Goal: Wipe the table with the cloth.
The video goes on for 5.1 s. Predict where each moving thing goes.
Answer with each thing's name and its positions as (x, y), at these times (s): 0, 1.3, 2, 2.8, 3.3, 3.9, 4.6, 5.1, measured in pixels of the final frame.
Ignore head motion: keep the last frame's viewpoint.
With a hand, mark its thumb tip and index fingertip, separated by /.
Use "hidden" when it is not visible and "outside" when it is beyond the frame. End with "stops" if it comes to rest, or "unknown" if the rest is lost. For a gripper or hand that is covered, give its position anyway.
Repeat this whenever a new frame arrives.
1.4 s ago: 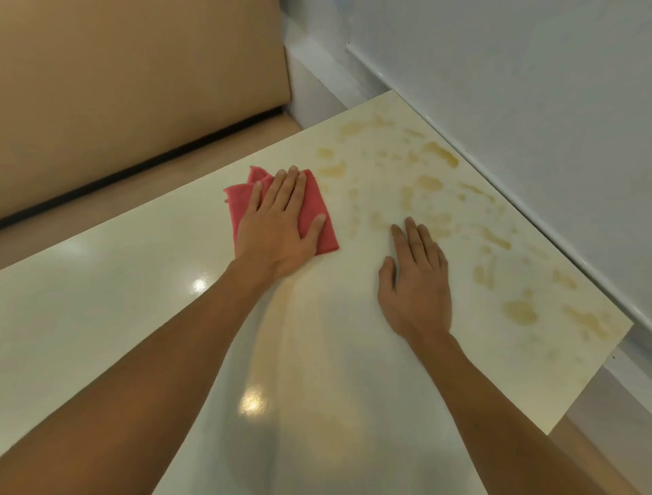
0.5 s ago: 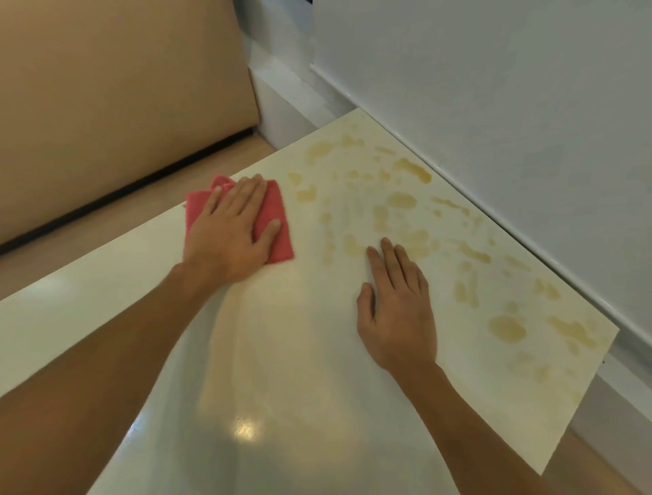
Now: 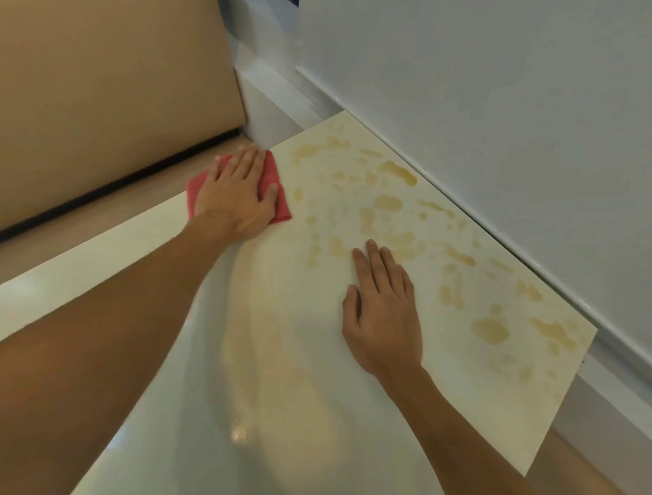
red cleaning cloth: (237, 190) (266, 234) (275, 220) (278, 227) (311, 245) (285, 257) (401, 398) (406, 419)
left hand: (276, 181)/(260, 146) (303, 236)/(302, 197) (319, 216)/(305, 177) (324, 225)/(306, 184) (349, 249)/(345, 206) (319, 269)/(325, 224) (438, 422)/(435, 358) (331, 321)/(346, 296)
right hand: (356, 287)/(361, 249) (357, 288)/(363, 251) (357, 288)/(365, 251) (397, 288)/(401, 255) (398, 288)/(402, 255) (425, 289)/(427, 256) (499, 401)/(519, 364) (391, 373)/(457, 365)

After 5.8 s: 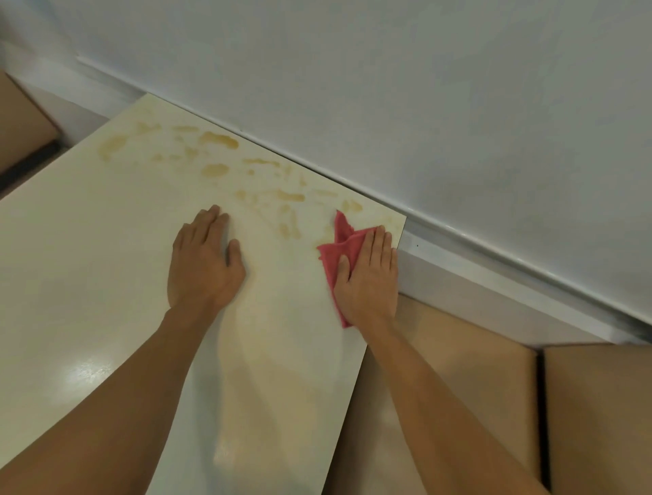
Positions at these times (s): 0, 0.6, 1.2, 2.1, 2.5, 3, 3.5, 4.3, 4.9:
red cleaning cloth: (361, 272) (362, 262) (374, 227) (372, 228) (370, 238) (364, 237) (332, 287) (330, 225) (317, 259)
left hand: (230, 244)/(221, 218) (230, 242)/(220, 217) (231, 242)/(222, 216) (232, 242)/(221, 216) (232, 241)/(222, 216) (230, 242)/(222, 216) (228, 243)/(220, 216) (188, 227)/(176, 199) (187, 227)/(175, 200)
right hand: (347, 257)/(378, 235) (346, 251)/(360, 221) (373, 223)/(405, 219) (377, 224)/(399, 211) (371, 233)/(388, 213) (342, 221)/(361, 201) (328, 276)/(356, 249) (305, 213)/(324, 187) (290, 265)/(288, 229)

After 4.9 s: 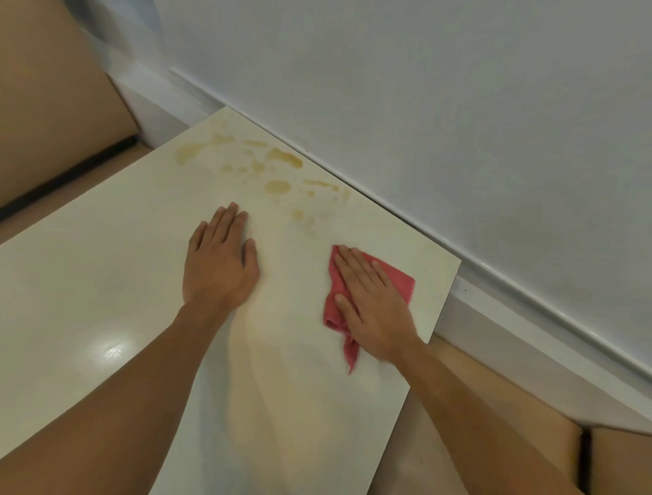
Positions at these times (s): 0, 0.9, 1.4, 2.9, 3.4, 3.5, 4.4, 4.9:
red cleaning cloth: (367, 292) (369, 260) (357, 288) (228, 320) (357, 229) (327, 214) (275, 222) (292, 233)
left hand: (246, 240)/(238, 212) (244, 240)/(239, 212) (215, 244)/(223, 223) (155, 239)/(175, 220) (196, 221)/(188, 201) (200, 223)/(191, 202) (203, 221)/(193, 198) (196, 224)/(191, 198)
right hand: (339, 294)/(342, 256) (344, 253)/(344, 221) (331, 282)/(341, 244) (196, 318)/(201, 277) (334, 211)/(353, 191) (303, 202)/(315, 178) (251, 224)/(243, 193) (267, 239)/(255, 207)

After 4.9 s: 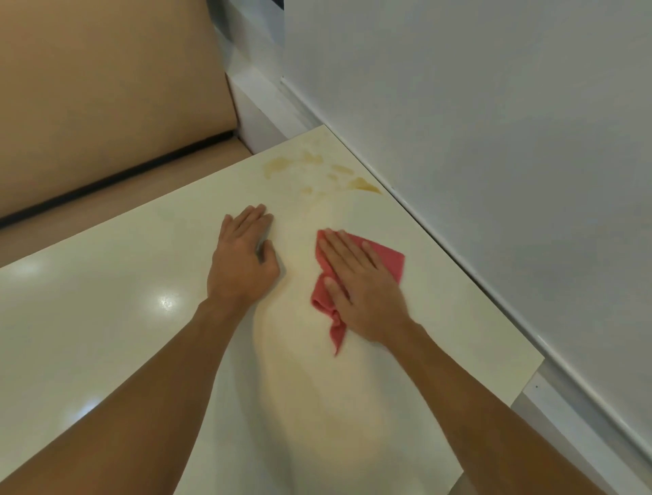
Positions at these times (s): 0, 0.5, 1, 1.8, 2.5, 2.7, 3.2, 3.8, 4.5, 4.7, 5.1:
red cleaning cloth: (357, 278) (375, 257) (376, 231) (336, 217) (357, 220) (311, 200) (297, 226) (323, 266) (340, 181) (318, 163) (307, 166)
left hand: (265, 243)/(268, 216) (261, 245)/(264, 217) (260, 247)/(263, 218) (221, 219)/(221, 193) (225, 218)/(223, 190) (226, 218)/(224, 191) (225, 219)/(222, 192) (207, 225)/(214, 197) stops
right hand: (329, 277)/(325, 240) (351, 247)/(363, 215) (354, 214)/(371, 190) (308, 199)/(332, 177) (335, 211)/(342, 182) (286, 192)/(294, 163) (273, 227)/(266, 195) (299, 268)/(291, 233) (319, 173)/(322, 148) (295, 157)/(303, 133) (281, 160)/(287, 134)

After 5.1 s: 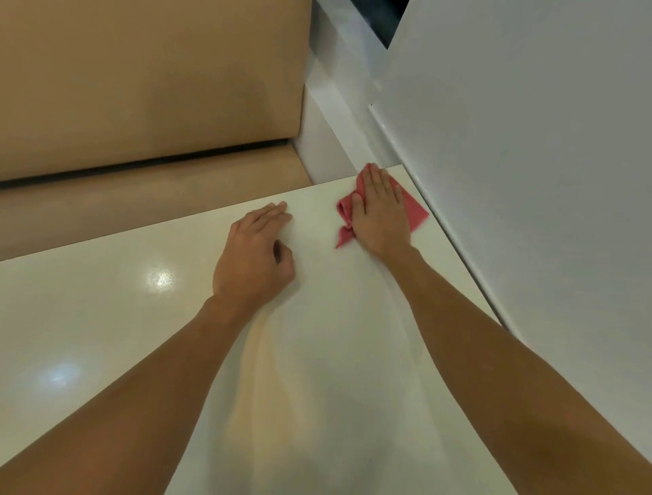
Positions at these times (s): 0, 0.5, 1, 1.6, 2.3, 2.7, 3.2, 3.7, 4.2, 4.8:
red cleaning cloth: (381, 206) (374, 211) (392, 281) (348, 283) (404, 225) (221, 282) (408, 279) (217, 434) (118, 314) outside
left hand: (277, 248)/(287, 221) (228, 260)/(236, 226) (207, 271)/(214, 242) (199, 272)/(207, 245) (188, 277)/(206, 246) (103, 297)/(118, 261) (78, 326)/(103, 287) outside/(33, 349) outside outside
right hand: (358, 194)/(368, 167) (345, 193)/(367, 169) (364, 269)/(371, 232) (321, 272)/(324, 232) (380, 211)/(392, 186) (183, 280)/(180, 235) (383, 264)/(397, 234) (195, 420)/(194, 360) (93, 298)/(117, 248) outside

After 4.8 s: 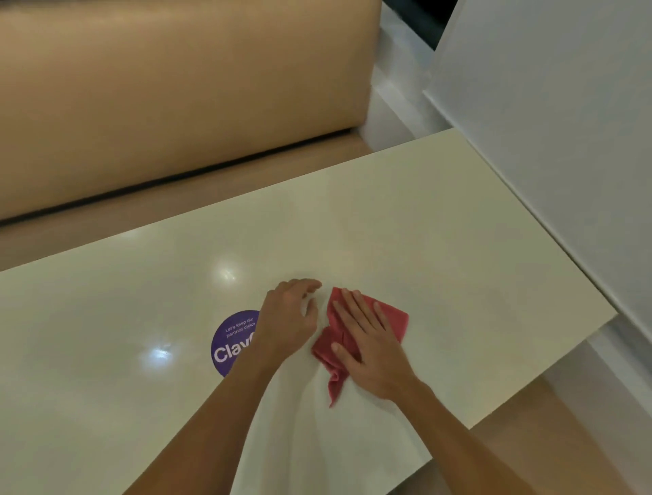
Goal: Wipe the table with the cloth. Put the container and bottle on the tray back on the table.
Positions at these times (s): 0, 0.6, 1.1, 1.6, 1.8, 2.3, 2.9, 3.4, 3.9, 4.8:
red cleaning cloth: (360, 334) (363, 340) (364, 337) (276, 373) (154, 433) outside outside outside outside hidden
left hand: (312, 304)/(318, 287) (354, 303)/(337, 293) (341, 297)/(342, 295) (266, 320)/(270, 321) (155, 372)/(158, 377) outside outside outside outside outside
right hand: (336, 340)/(338, 300) (380, 316)/(384, 301) (386, 318)/(385, 314) (304, 356)/(300, 350) (210, 412)/(215, 389) outside outside outside outside outside

